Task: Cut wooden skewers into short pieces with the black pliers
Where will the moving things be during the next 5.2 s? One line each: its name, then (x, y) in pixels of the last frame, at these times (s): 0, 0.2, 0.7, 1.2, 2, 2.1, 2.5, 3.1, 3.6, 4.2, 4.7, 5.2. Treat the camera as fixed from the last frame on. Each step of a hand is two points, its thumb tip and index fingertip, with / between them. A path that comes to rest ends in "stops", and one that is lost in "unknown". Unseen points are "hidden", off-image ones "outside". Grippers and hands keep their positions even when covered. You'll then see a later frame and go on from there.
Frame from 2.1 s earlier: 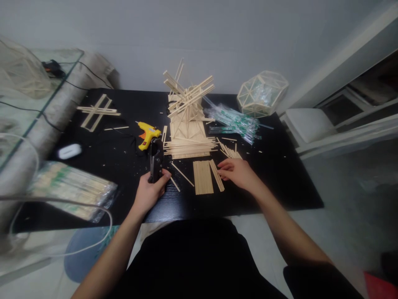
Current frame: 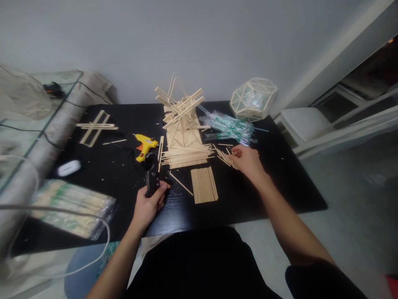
black pliers: (151, 174) (151, 174) (152, 174) (151, 176) (152, 174) (151, 174) (151, 174) (153, 173) (181, 186) (184, 188) stops
cut wooden skewer piece: (181, 184) (181, 184) (178, 182) (192, 174) (211, 173) stops
wooden skewer: hidden hidden hidden hidden hidden hidden (207, 161) (196, 176) stops
left hand: (167, 184)/(168, 188) (167, 184)/(168, 188) (167, 183)/(167, 188) (166, 185)/(167, 188) (167, 184)/(167, 188) (167, 184)/(167, 188) (167, 184)/(167, 188) (168, 183)/(168, 187) (182, 197)/(180, 194) stops
right hand: (229, 156)/(230, 153) (230, 158)/(230, 156) (182, 186)/(180, 184) (199, 181)/(195, 175) (216, 162)/(213, 159) (215, 160)/(212, 158) (213, 161)/(214, 163) (194, 175)/(195, 178) (193, 181)/(194, 180) (192, 184)/(193, 187) stops

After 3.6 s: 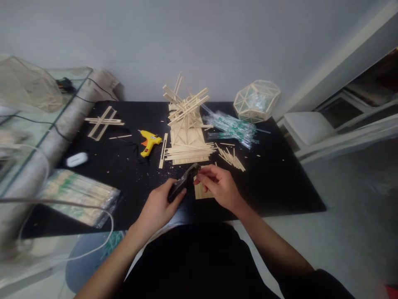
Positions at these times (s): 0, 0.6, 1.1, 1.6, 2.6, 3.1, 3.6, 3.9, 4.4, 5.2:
left hand: (184, 191)/(182, 189) (186, 193)/(182, 189) (187, 192)/(182, 194) (185, 192)/(182, 192) (178, 191)/(176, 192) (180, 191)/(180, 188) (176, 195)/(176, 197) (177, 196)/(176, 198) (178, 194)/(178, 196) (180, 194)/(179, 200)
right hand: (195, 176)/(196, 176) (194, 178)/(195, 181) (194, 178)/(196, 182) (193, 178)/(197, 182) (193, 179)/(195, 179) (197, 179)/(197, 189) stops

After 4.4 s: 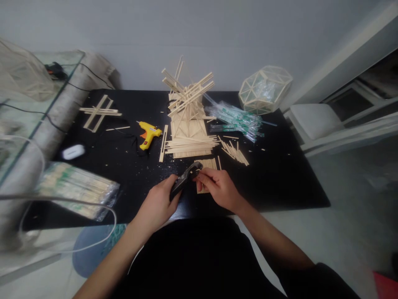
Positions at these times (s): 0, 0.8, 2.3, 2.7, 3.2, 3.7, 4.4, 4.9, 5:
black pliers: (185, 179) (182, 179) (185, 177) (184, 178) (176, 174) (175, 178) (176, 185) (174, 188) (173, 188)
wooden skewer: (198, 172) (197, 173) (222, 175) (228, 173) (289, 101) (231, 173) (212, 177) (206, 178) (206, 177)
left hand: (179, 189)/(179, 190) (181, 189)/(180, 194) (174, 186)/(175, 173) (173, 186)/(172, 175) (170, 183)/(167, 174) (181, 184)/(180, 188) (191, 195)/(187, 200) (186, 197)/(182, 201) (185, 197)/(181, 201)
right hand: (196, 174)/(198, 187) (198, 171)/(200, 185) (198, 176)/(198, 178) (210, 167)/(210, 170) (273, 101)/(272, 102) (235, 148)/(221, 161) (222, 160)/(213, 165) (224, 159)/(217, 161) (227, 157)/(218, 161)

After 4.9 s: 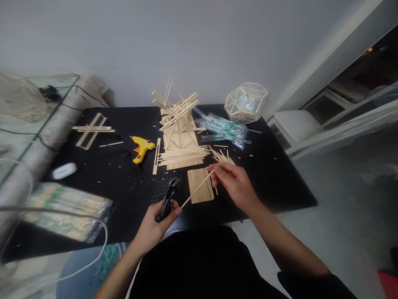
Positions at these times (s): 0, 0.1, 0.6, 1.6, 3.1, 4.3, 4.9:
black pliers: (168, 200) (167, 200) (126, 195) (103, 185) (164, 174) (160, 174) (157, 179)
cut wooden skewer piece: (216, 188) (216, 188) (214, 180) (220, 187) (175, 178) stops
wooden skewer: (198, 187) (198, 187) (174, 185) (159, 194) (175, 176) stops
left hand: (180, 208)/(177, 213) (179, 208)/(176, 213) (151, 198)/(148, 201) (141, 187)/(136, 190) (173, 180)/(171, 177) (175, 182)/(172, 182) (175, 184)/(173, 183)
right hand: (213, 168)/(207, 170) (216, 166)/(208, 171) (219, 177)/(212, 178) (230, 187)/(220, 190) (175, 187)/(172, 185) (174, 188)/(174, 189) (174, 188)/(174, 189)

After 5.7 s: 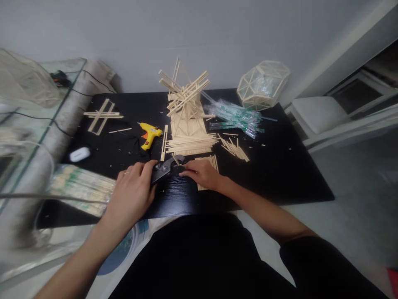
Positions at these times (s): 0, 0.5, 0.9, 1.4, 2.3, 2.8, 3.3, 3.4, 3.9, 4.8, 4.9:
black pliers: (163, 170) (168, 172) (169, 173) (169, 172) (155, 173) (164, 176) (175, 174) (175, 174) (180, 178) (182, 184) (182, 184)
wooden skewer: (176, 161) (174, 162) (175, 162) (174, 161) (171, 168) (177, 170) (184, 171) (185, 171) (188, 174) (200, 181) (199, 181)
left hand: (153, 180)/(155, 163) (156, 181)/(159, 164) (147, 183)/(155, 176) (145, 183)/(154, 176) (159, 178)/(153, 185) (165, 179)/(162, 191) (175, 179)/(170, 189) (176, 180)/(170, 190) (179, 185)/(175, 189) (187, 186)/(176, 193) (186, 186)/(175, 193)
right hand: (180, 174)/(179, 173) (180, 173)/(180, 173) (180, 171)/(184, 176) (179, 173)/(182, 176) (181, 172)/(181, 170) (178, 171)/(177, 176) (186, 170)/(184, 179) (187, 171)/(187, 181) (190, 176)/(192, 187) (188, 171)/(187, 176) (188, 171)/(187, 176)

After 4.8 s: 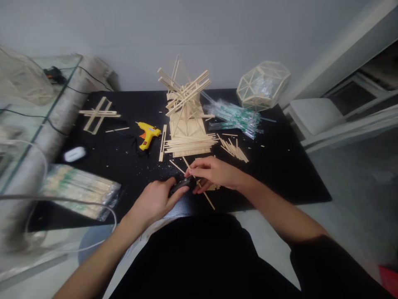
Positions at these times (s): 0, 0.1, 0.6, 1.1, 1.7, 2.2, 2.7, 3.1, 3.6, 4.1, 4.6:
black pliers: (180, 185) (180, 185) (177, 185) (169, 170) (160, 159) (178, 175) (181, 177) (182, 177) (183, 176) (155, 161) (148, 160)
wooden skewer: (199, 183) (198, 183) (196, 179) (196, 189) (194, 202) (200, 193) (202, 193) (202, 193) (203, 192) (227, 173) (219, 172)
short wooden skewer tip: hidden hidden hidden (189, 164) (166, 183) hidden hidden hidden hidden (167, 187) (164, 184)
left hand: (186, 187)/(175, 194) (185, 187)/(173, 194) (183, 187)/(168, 196) (173, 176)/(168, 187) (170, 170)/(162, 179) (167, 184)/(166, 182) (165, 187)/(166, 182) (165, 187)/(166, 182) (168, 187)/(168, 185) (170, 172)/(164, 183) (166, 169)/(162, 177)
right hand: (187, 172)/(186, 177) (187, 172)/(186, 177) (185, 173)/(188, 177) (186, 172)/(188, 176) (188, 194)/(191, 186) (189, 178)/(189, 176) (191, 177)/(191, 178) (191, 177)/(192, 179) (192, 176)/(192, 178) (221, 159)/(221, 156) (217, 158)/(220, 156)

